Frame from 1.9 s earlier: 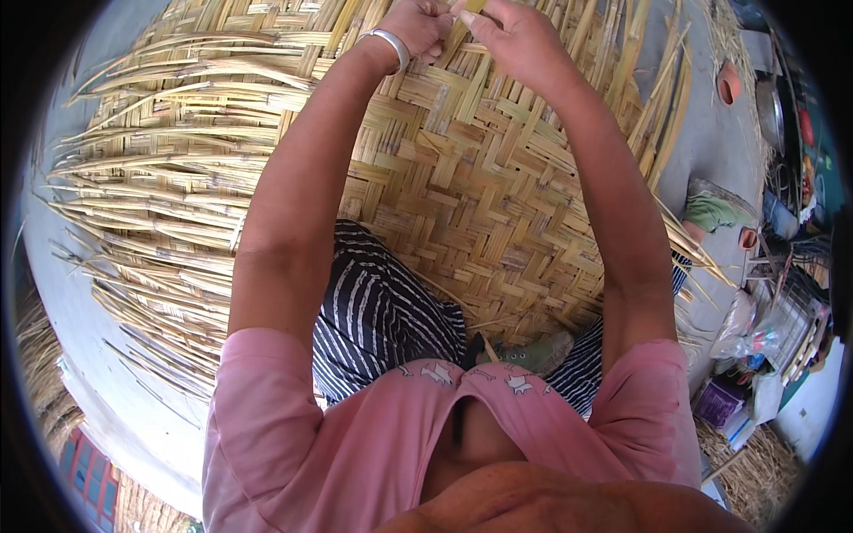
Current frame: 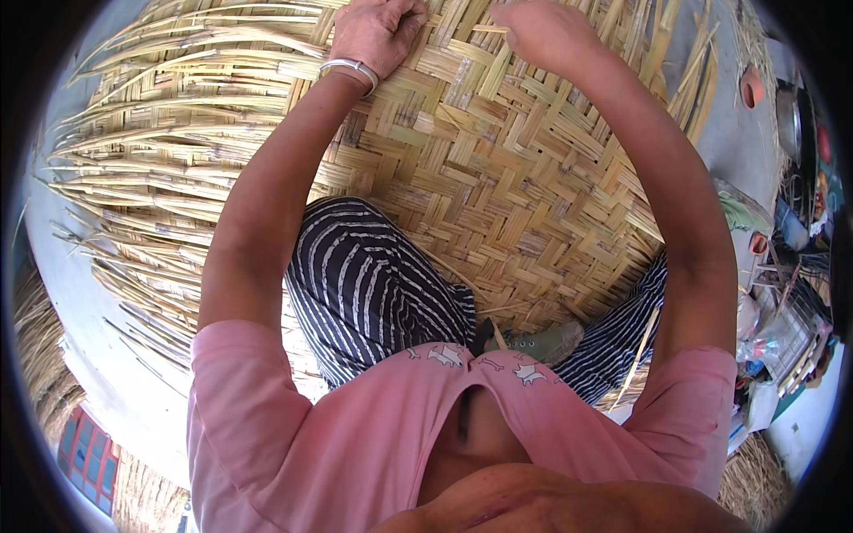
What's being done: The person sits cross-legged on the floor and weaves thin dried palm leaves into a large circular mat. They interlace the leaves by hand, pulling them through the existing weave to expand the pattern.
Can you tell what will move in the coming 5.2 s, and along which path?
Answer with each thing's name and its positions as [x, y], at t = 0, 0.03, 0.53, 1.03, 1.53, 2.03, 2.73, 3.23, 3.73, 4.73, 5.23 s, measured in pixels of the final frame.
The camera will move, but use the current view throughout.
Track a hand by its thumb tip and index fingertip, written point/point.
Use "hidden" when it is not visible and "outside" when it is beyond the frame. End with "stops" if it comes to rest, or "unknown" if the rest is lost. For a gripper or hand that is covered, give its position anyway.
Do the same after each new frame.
short dried palm leaf strip: [489, 28] [490, 27] [491, 22] [495, 20] [486, 21] [479, 36] [467, 46] [493, 46] [493, 46] hidden hidden
left hand: [421, 17]/[419, 14] [422, 17]/[419, 14] outside outside [471, 5]/outside [424, 2]/outside [427, 44]/[428, 16] [433, 36]/[421, 16] [445, 34]/[427, 15] [443, 38]/[430, 10] [423, 94]/[423, 22]
right hand: [525, 39]/[521, 38] [526, 38]/[522, 37] [522, 32]/[523, 31] [517, 21]/[511, 25] [505, 26]/[505, 26] [482, 41]/[490, 51] [478, 39]/[498, 43] outside outside [474, 13]/[479, 10] [452, 77]/[470, 76]

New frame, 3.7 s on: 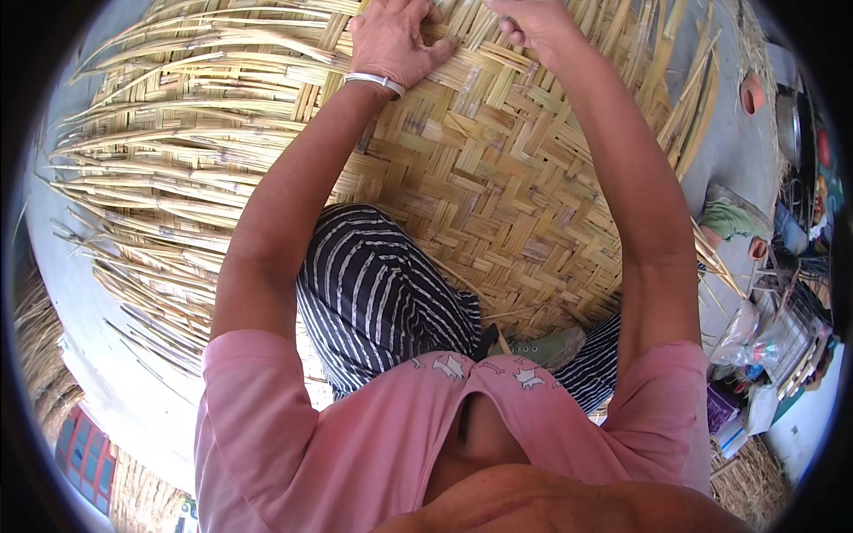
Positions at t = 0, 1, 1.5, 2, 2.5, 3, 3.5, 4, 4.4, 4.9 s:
left hand: [452, 41]/[434, 21] [449, 45]/[438, 17] [430, 101]/[430, 29] [435, 95]/[434, 26] [444, 100]/[438, 24] [438, 97]/[434, 23] [446, 96]/[437, 24] [431, 91]/[429, 26] [439, 68]/[415, 20] [453, 35]/[409, 3]
right hand: [487, 3]/[490, 6] [480, 20]/[485, 17] [458, 84]/[475, 83] [447, 92]/[470, 94] [453, 92]/[470, 87] [451, 93]/[467, 91] [452, 96]/[466, 92] [443, 90]/[468, 95] [438, 86]/[467, 90] [439, 89]/[464, 87]

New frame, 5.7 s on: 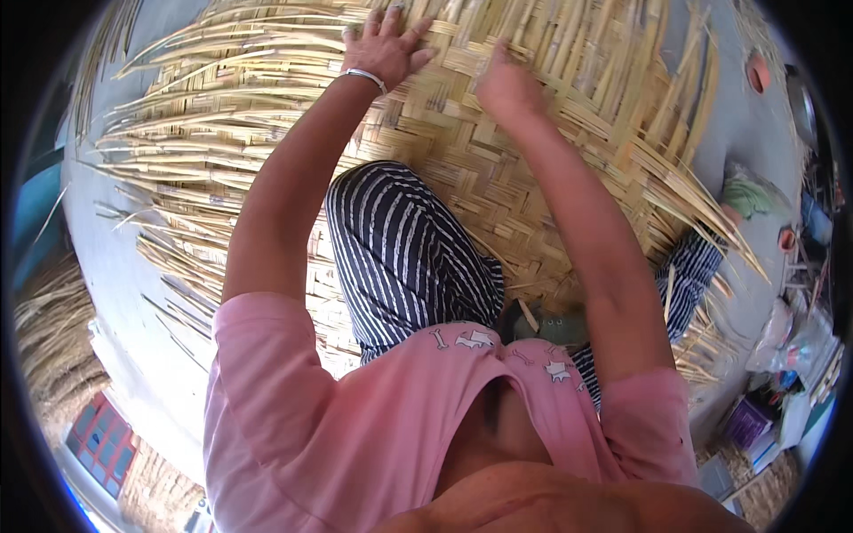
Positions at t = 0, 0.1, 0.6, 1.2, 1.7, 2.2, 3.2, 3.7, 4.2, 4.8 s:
long dried palm leaf strip: hidden hidden [659, 334] [656, 370] [643, 347] [622, 347] [615, 313] [629, 312] [630, 302] [614, 222]
left hand: [432, 51]/[423, 15] [430, 49]/[425, 15] [493, 102]/[502, 64] [631, 311]/[639, 311] [574, 329]/[571, 324] [569, 341]/[561, 340] [547, 323]/[540, 310] [493, 316]/[487, 307] [468, 292]/[460, 286] [533, 198]/[526, 189]
right hand: [498, 74]/[514, 43] [497, 82]/[512, 47] [569, 322]/[569, 302] [644, 352]/[638, 340] [648, 338]/[644, 327] [617, 332]/[608, 321] [593, 306]/[586, 299] [666, 297]/[664, 288] [693, 294]/[690, 284] [649, 230]/[653, 213]

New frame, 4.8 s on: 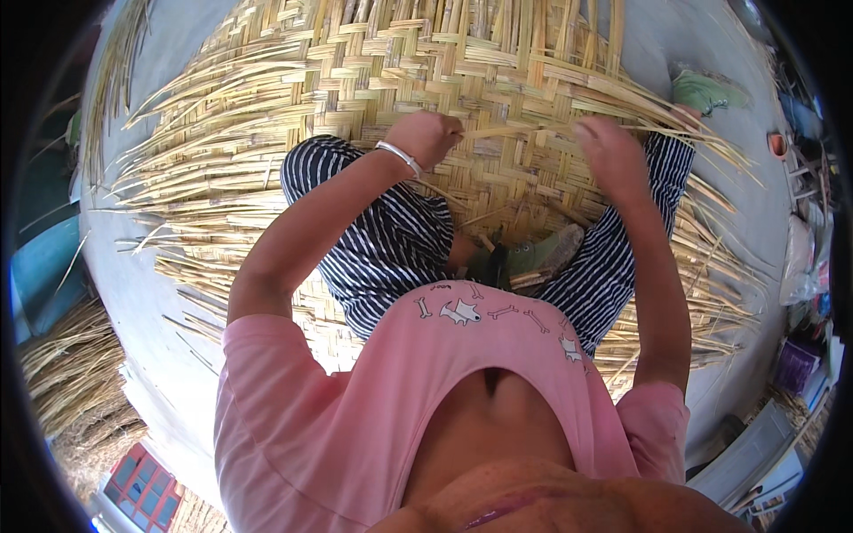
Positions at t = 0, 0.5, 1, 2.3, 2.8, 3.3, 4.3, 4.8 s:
long dried palm leaf strip: [536, 129] [503, 59] [541, 30] [543, 27] [507, 25] [471, 24] [434, 23] [470, 15]
left hand: [459, 136]/[454, 133] [463, 48]/[460, 48] [508, 9]/[501, 7] [514, 9]/[511, 11] outside [406, 19]/[405, 16] [396, 9]/[401, 9] [441, 1]/[432, 4]
right hand: [579, 129]/[584, 118] [525, 68]/[527, 70] [541, 36]/[536, 43] [542, 25]/[535, 22] [524, 28]/[521, 36] [536, 32]/[546, 39] [460, 35]/[463, 33] [472, 26]/[483, 30]

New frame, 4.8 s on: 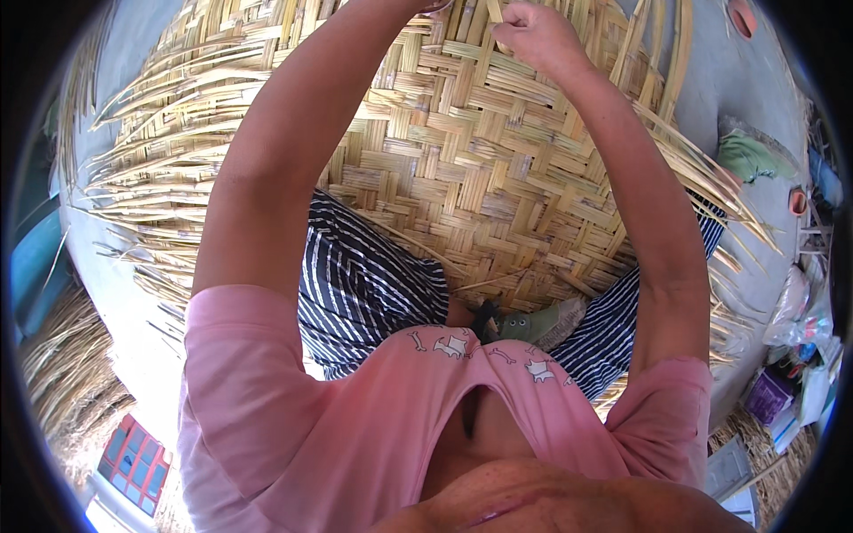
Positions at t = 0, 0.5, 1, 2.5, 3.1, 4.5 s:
left hand: outside [474, 2]/outside [473, 16]/[468, 10] [423, 35]/[422, 31] [424, 36]/[419, 31] [406, 23]/[401, 26]
right hand: [497, 32]/[510, 37] [497, 27]/[503, 36] [492, 26]/[499, 28] [465, 21]/[462, 14] [465, 21]/[462, 12] [481, 27]/[477, 16]

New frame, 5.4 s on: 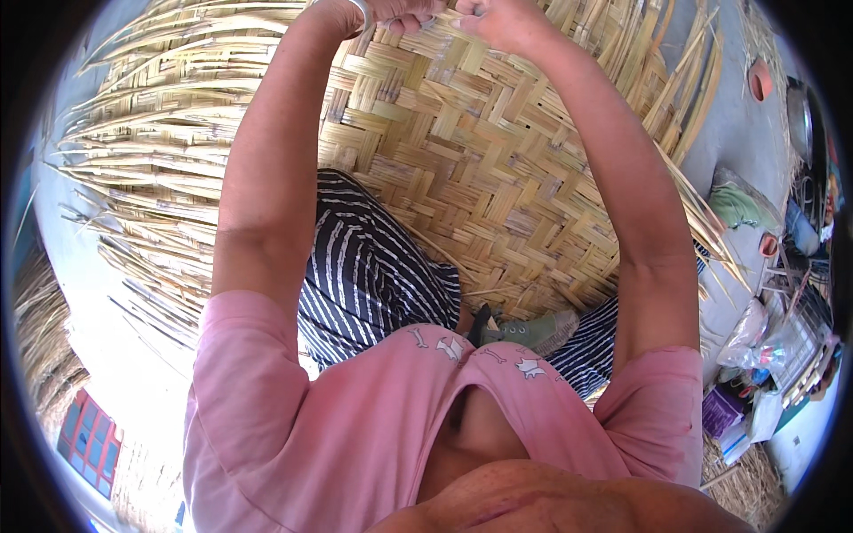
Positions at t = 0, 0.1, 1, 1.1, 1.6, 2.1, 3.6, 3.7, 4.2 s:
left hand: [435, 9]/[433, 13] outside outside outside outside outside outside outside outside
right hand: [461, 24]/[464, 18] [460, 23]/[464, 18] [470, 13]/[473, 17] [472, 13]/[475, 18] [471, 21]/[467, 12] [468, 23]/[471, 15] [467, 17]/[468, 19] [464, 21]/[465, 22] [485, 17]/[481, 9]

